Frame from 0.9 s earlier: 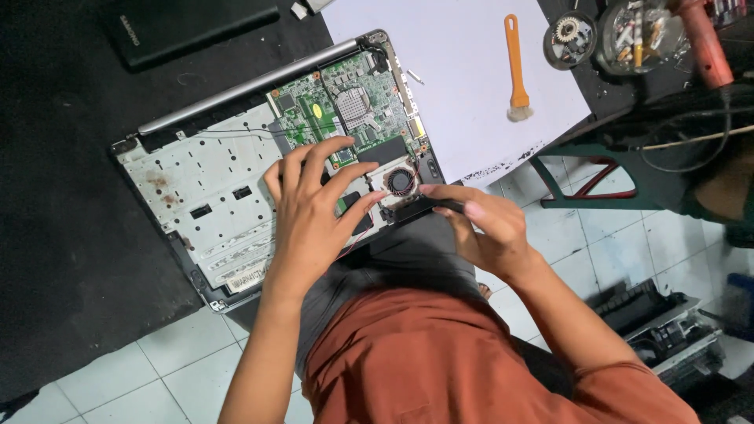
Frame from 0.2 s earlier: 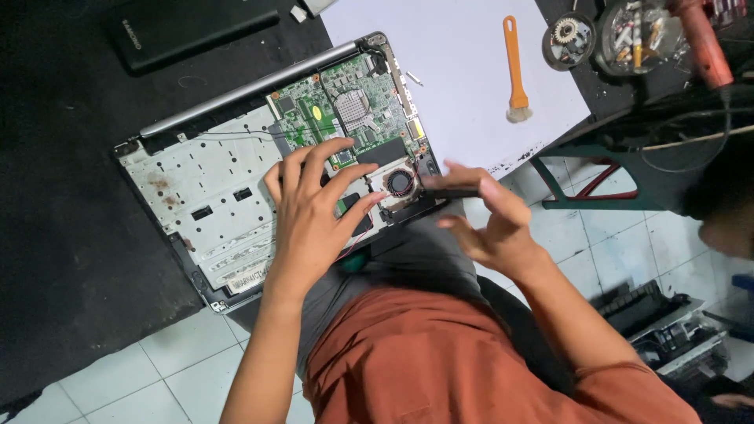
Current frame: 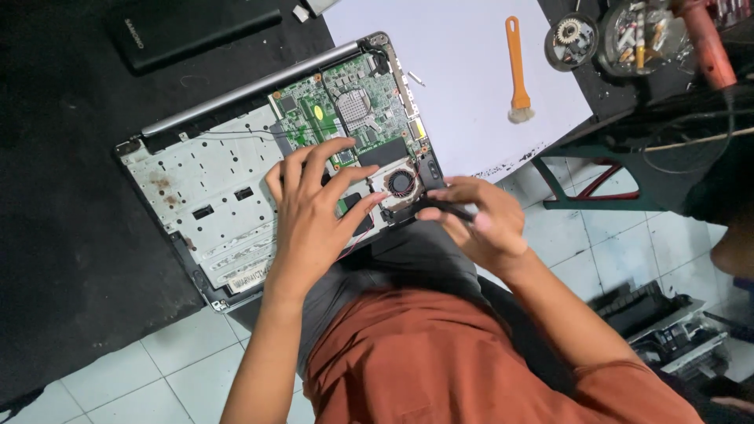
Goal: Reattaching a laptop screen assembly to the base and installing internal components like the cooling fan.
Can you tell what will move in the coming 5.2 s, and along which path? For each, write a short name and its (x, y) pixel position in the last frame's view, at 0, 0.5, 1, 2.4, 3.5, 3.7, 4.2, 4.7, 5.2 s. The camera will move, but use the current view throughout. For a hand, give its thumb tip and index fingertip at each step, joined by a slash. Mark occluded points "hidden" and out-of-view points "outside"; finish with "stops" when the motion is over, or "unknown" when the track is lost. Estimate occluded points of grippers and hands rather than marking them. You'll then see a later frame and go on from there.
black precision screwdriver: (452, 210) (455, 208) (452, 204) outside (405, 128) (402, 139) (467, 164) (427, 208) (407, 219)
left hand: (386, 196)/(374, 174) (385, 195)/(374, 174) (385, 196)/(374, 174) (375, 194)/(369, 172) (342, 180)/(337, 172) (339, 177)/(336, 170) (361, 183)/(351, 152) (382, 197)/(374, 175) (380, 197)/(374, 174)
right hand: (431, 212)/(481, 212) (435, 206)/(491, 209) (447, 205)/(479, 209) outside (372, 146)/(464, 70) (366, 158)/(461, 92) (421, 176)/(547, 125) (409, 214)/(465, 183) (398, 227)/(424, 220)

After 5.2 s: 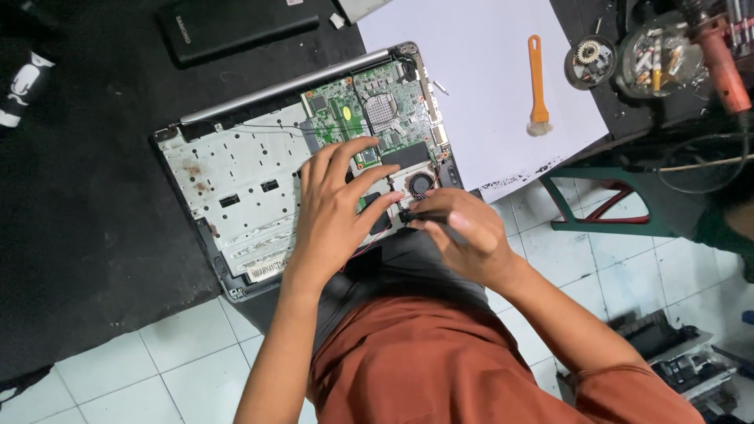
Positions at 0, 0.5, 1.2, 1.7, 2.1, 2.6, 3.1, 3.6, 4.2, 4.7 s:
black precision screwdriver: (429, 216) (429, 224) (428, 216) (431, 215) (429, 226) (427, 217) (430, 225) outside outside outside
left hand: (400, 196)/(395, 174) (399, 196)/(395, 173) (398, 196)/(395, 174) (400, 195)/(395, 174) (399, 195)/(394, 173) (398, 195)/(394, 173) (399, 195)/(395, 174) (396, 189)/(394, 169) (393, 187)/(392, 169) (391, 183)/(394, 169)
right hand: (418, 225)/(447, 215) (413, 230)/(441, 227) (416, 223)/(438, 218) (419, 220)/(446, 214) (413, 229)/(424, 226) (417, 229)/(438, 225) (422, 226)/(441, 226) outside outside outside

